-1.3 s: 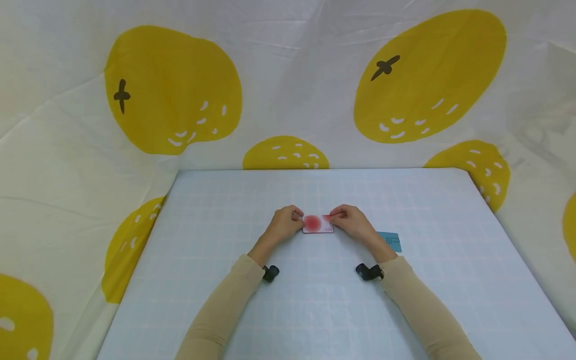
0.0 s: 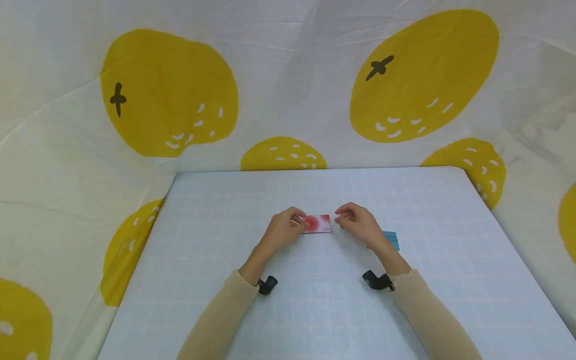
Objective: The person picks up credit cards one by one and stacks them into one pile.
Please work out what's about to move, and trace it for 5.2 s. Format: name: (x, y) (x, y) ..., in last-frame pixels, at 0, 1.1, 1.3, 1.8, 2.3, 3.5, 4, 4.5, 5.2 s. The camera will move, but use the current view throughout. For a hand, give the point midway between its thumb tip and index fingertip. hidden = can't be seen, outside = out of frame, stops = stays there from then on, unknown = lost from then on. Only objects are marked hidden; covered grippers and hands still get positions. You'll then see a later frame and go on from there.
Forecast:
blue VIP card: (386, 241) (386, 241) (386, 241) (386, 241) (383, 240) (383, 240) (383, 239) (382, 238) (360, 224)
left hand: (306, 222) (325, 252) (339, 250) (370, 242) (373, 242) (370, 241) (370, 239) (370, 233) (347, 219)
right hand: (337, 217) (353, 239) (362, 235) (393, 233) (397, 240) (398, 242) (399, 239) (399, 234) (376, 220)

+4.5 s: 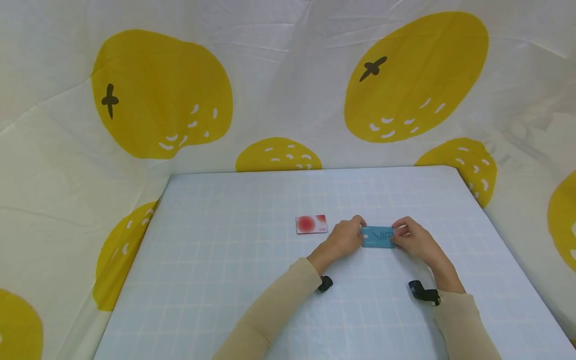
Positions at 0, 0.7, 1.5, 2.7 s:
blue VIP card: (377, 237) (355, 223) (317, 218) (311, 222)
left hand: (365, 233) (342, 218) (302, 216) (294, 221)
right hand: (394, 233) (371, 220) (334, 213) (326, 216)

